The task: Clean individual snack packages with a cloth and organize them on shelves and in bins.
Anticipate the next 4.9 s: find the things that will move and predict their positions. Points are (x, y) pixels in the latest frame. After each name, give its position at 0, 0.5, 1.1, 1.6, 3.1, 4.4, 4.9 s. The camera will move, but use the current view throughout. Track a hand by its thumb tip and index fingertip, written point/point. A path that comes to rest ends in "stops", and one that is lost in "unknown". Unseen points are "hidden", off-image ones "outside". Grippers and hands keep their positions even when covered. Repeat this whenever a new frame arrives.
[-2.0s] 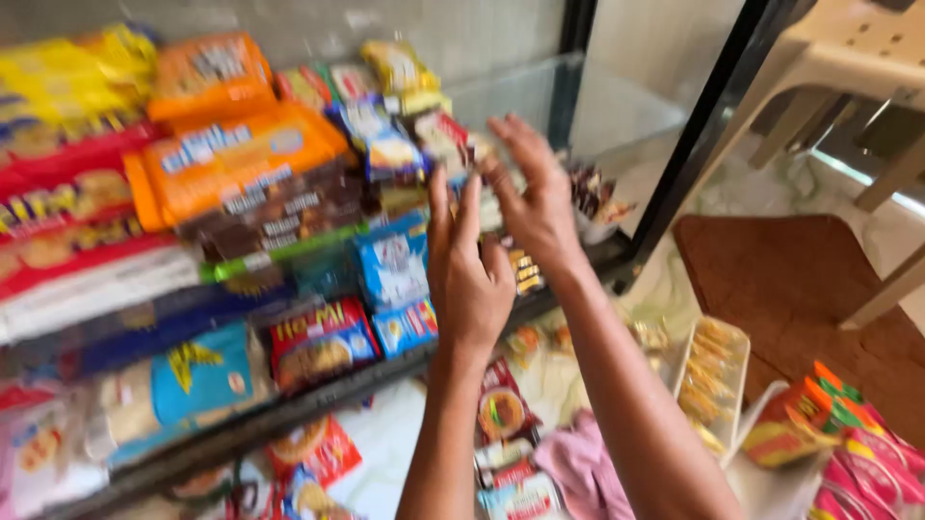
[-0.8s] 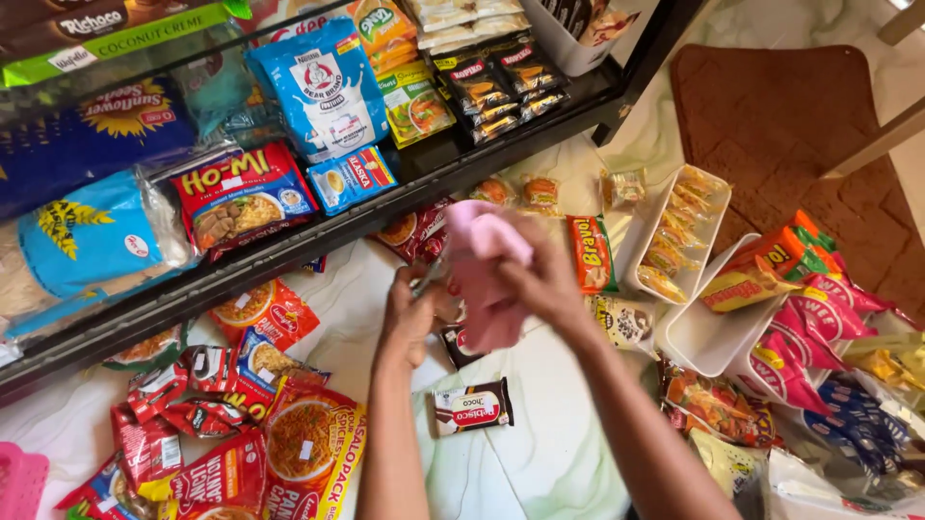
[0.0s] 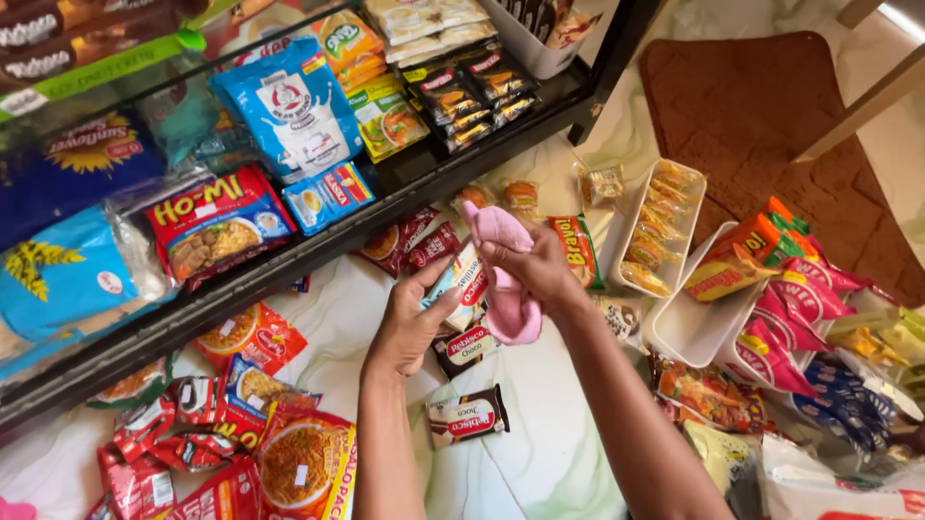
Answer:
pink cloth: (506, 274) (512, 256) (452, 265) (523, 255) hidden (534, 302) (522, 295)
white and blue Rebisco packet: (457, 286) (456, 257) (432, 208) (489, 288) outside hidden hidden
Rebisco Choco packet: (411, 375) (411, 375) hidden hidden hidden (467, 321) (478, 328)
left hand: (464, 290)/(465, 258) (442, 268)/(431, 228) (415, 253)/(462, 249) (501, 292)/(510, 277) outside (449, 341)/(441, 333) (464, 353)/(453, 348)
right hand: (483, 251)/(482, 229) (538, 212)/(504, 227) (445, 294)/(449, 248) (534, 237)/(545, 198) outside (493, 297)/(486, 251) (515, 289)/(510, 279)

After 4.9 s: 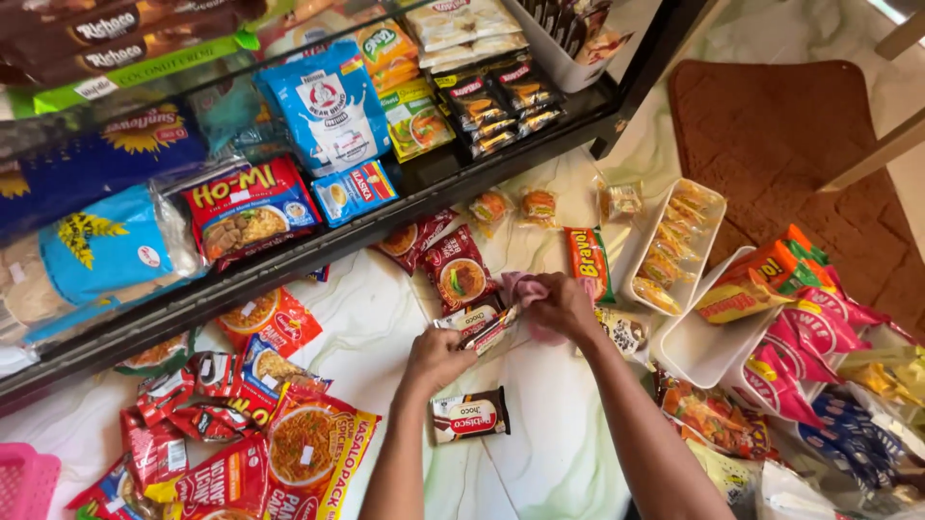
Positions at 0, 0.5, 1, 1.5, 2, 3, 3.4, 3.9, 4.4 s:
pink cloth: (538, 303) (488, 276) (538, 256) (490, 288) (536, 385) (536, 385) (536, 385) hidden hidden
Rebisco Choco packet: (488, 331) (496, 316) (506, 297) (466, 263) (467, 268) (430, 259) outside outside outside
left hand: (474, 355)/(463, 348) (473, 291)/(478, 271) (494, 311)/(497, 278) (451, 279)/(438, 251) (432, 250)/(435, 223) (375, 209)/(390, 207) (478, 110)/(458, 0) outside outside
right hand: (529, 295)/(524, 283) (458, 285)/(461, 255) (542, 230)/(535, 237) (510, 246)/(468, 253) (496, 252)/(487, 210) (459, 298)/(449, 279) (520, 40)/outside outside outside

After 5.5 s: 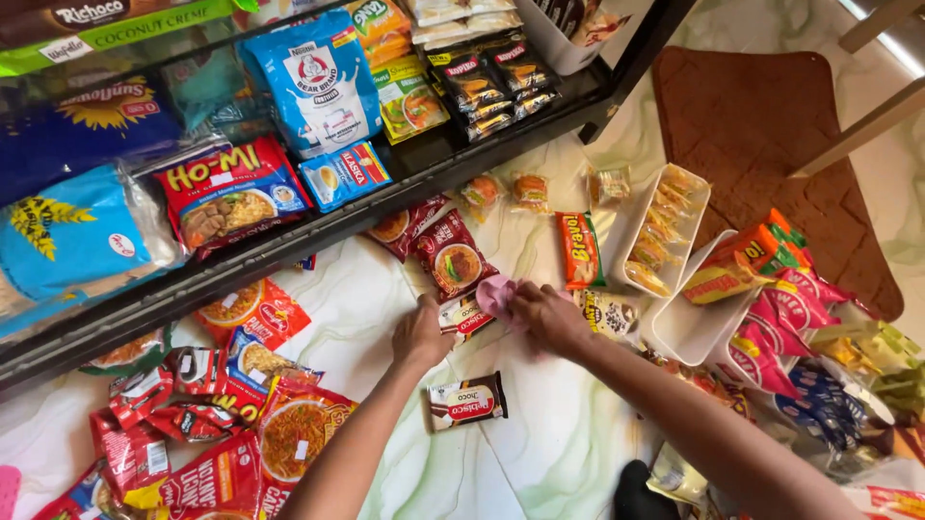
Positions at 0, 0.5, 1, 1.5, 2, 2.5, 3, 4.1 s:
pink cloth: (496, 296) (464, 287) (530, 293) (509, 305) (516, 323) stops
Rebisco Choco packet: (464, 316) (476, 309) (493, 300) (490, 263) (482, 207) (457, 37) outside outside
left hand: (456, 337)/(431, 309) (482, 307)/(483, 301) (497, 322)/(499, 288) (479, 283)/(480, 267) (476, 231)/(467, 224) (460, 125)/(418, 27) outside outside
right hand: (525, 327)/(507, 303) (471, 303)/(472, 280) (540, 243)/(533, 258) (566, 244)/(507, 247) (522, 237)/(516, 209) (471, 145)/(505, 42) (409, 4)/outside outside

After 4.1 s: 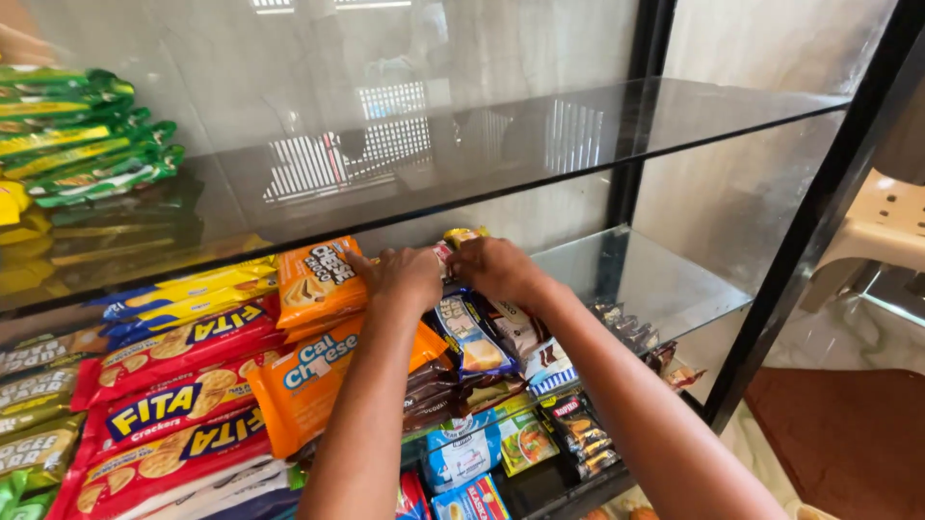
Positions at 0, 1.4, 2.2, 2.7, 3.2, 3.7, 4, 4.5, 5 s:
left hand: (416, 281)/(425, 273) (595, 379)/(596, 362) outside outside outside outside outside outside outside
right hand: (457, 270)/(448, 262) (608, 358)/(592, 352) outside outside outside outside outside outside outside

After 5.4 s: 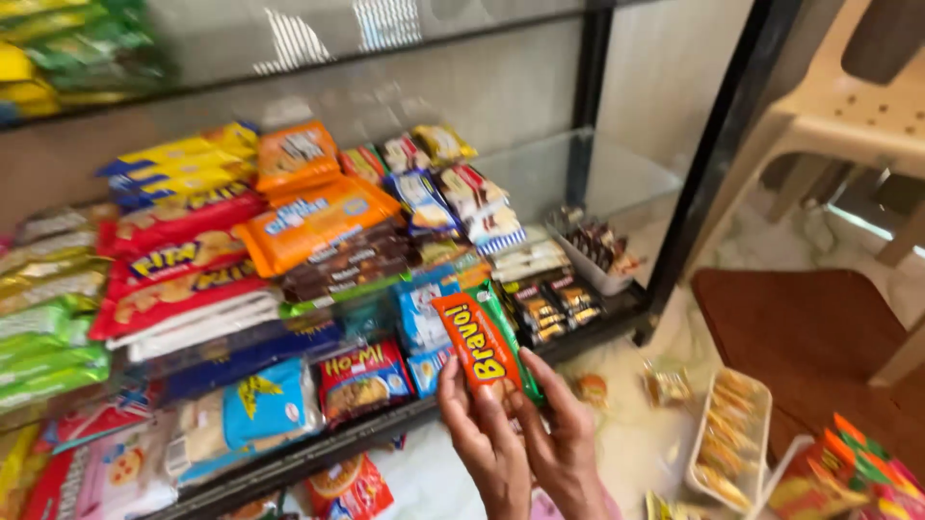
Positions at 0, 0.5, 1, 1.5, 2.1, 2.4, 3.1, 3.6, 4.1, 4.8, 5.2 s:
pink cloth: (543, 508) (543, 508) (543, 508) (543, 508) (543, 508) (543, 508) (543, 508) (543, 508) (543, 508) (528, 467) (507, 486)
orange and green Bravo packet: (483, 344) (382, 132) (355, 144) (347, 156) stops
bunch of orange Bravo packets: (853, 465) (853, 465) (853, 465) (853, 465) (853, 465) (853, 465) (853, 465) (832, 419) (545, 444) (475, 503) (470, 514)
yellow Hansel packet: hidden hidden hidden hidden hidden hidden hidden (818, 456) (533, 510) (448, 463) (462, 457)
left hand: (479, 387)/(451, 358) (410, 178)/(360, 114) (359, 169)/(357, 160) (353, 227)/(329, 191) (381, 229)/(372, 169) (523, 292)/(517, 243) (805, 490)/(782, 420) (820, 482)/(803, 397) (565, 493)/(536, 428) (473, 461)/(452, 425) (495, 465)/(516, 442)
right hand: (517, 395)/(530, 351) (424, 181)/(412, 146) (377, 165)/(372, 161) (376, 165)/(360, 150) (394, 218)/(385, 178) (535, 280)/(527, 246) (814, 491)/(812, 394) (836, 473)/(833, 410) (563, 475)/(550, 386) (537, 464)/(514, 436) (518, 471)/(519, 428)

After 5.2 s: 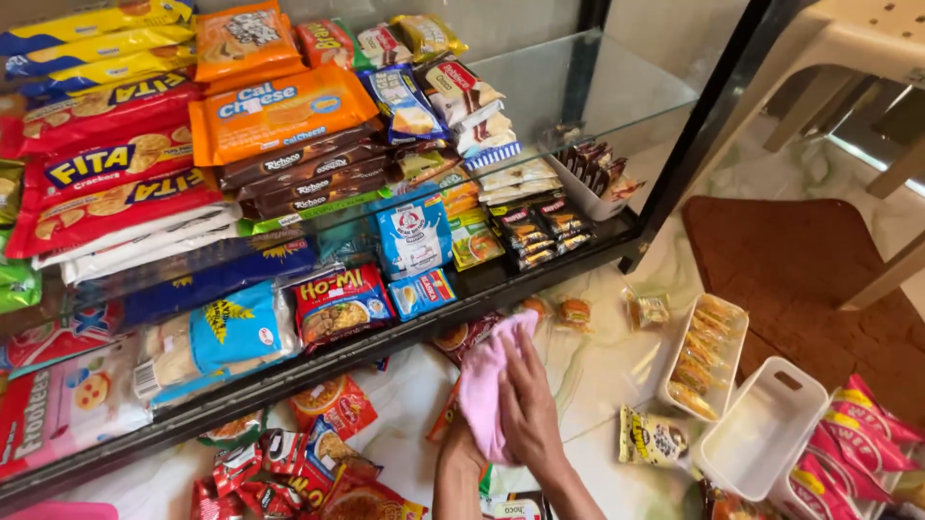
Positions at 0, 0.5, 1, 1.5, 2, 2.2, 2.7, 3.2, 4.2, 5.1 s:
pink cloth: (488, 383) (455, 374) (504, 379) (503, 414) (517, 436) stops
bunch of orange Bravo packets: (451, 412) (474, 465) (434, 428) stops
yellow Hansel packet: (444, 361) (463, 353) (484, 346) (449, 359) (458, 362) (466, 370) (463, 372) (452, 346) outside (402, 38)
left hand: (477, 367)/(497, 348) (432, 356)/(460, 331) (472, 341)/(475, 313) (408, 350)/(411, 324) (414, 361)/(421, 350) (418, 351)/(421, 345) (413, 351)/(415, 346) (414, 317)/(404, 308) (393, 8)/outside (396, 98)/(403, 45)
right hand: (499, 370)/(502, 333) (486, 402)/(482, 377) (502, 359)/(485, 342) (496, 390)/(487, 395) (502, 365)/(495, 356) (509, 360)/(508, 363) (514, 363)/(513, 372) (487, 362)/(477, 343) (410, 12)/outside (466, 71)/(452, 56)

